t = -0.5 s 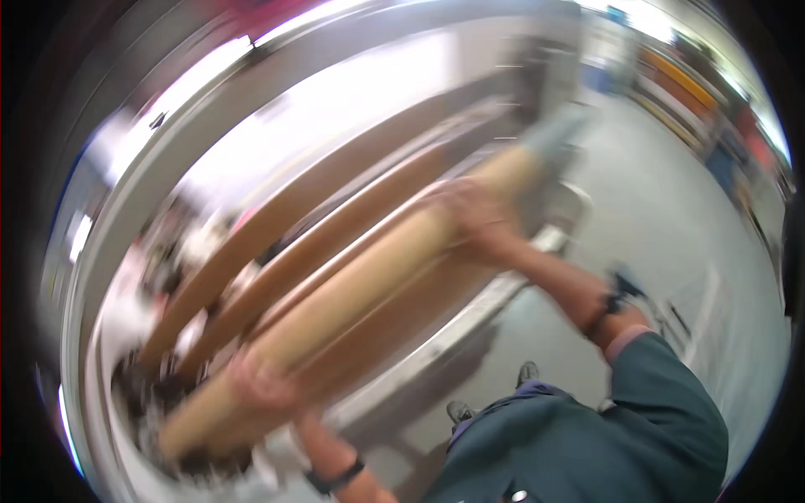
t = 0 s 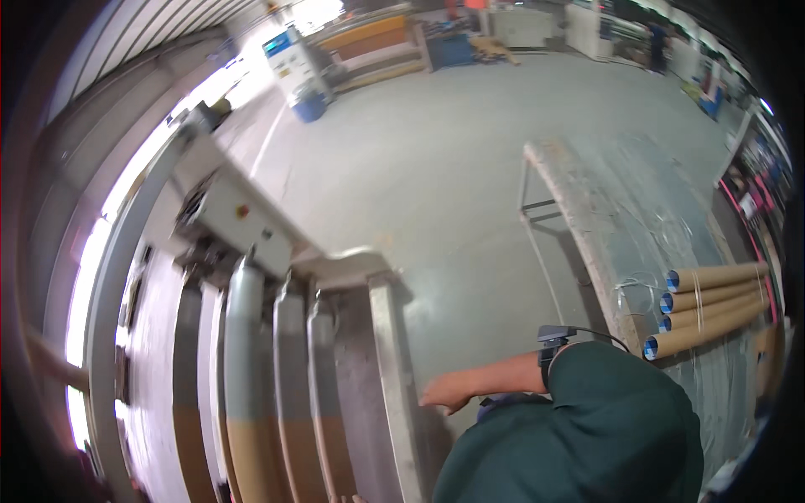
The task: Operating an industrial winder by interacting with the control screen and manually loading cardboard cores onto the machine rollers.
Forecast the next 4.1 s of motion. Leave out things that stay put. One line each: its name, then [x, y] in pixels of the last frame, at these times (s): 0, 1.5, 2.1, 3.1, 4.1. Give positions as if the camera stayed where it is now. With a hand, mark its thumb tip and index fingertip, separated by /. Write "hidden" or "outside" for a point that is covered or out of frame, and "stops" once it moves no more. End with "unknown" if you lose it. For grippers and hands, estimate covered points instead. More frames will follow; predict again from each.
left hand: [351, 497]/[333, 500] [393, 224]/[392, 220] [403, 188]/[404, 191] [422, 132]/[421, 136] [502, 76]/[501, 79]
right hand: [446, 413]/[420, 405] [476, 237]/[474, 230] [498, 203]/[502, 200] [502, 141]/[507, 143] [553, 109]/[557, 116]

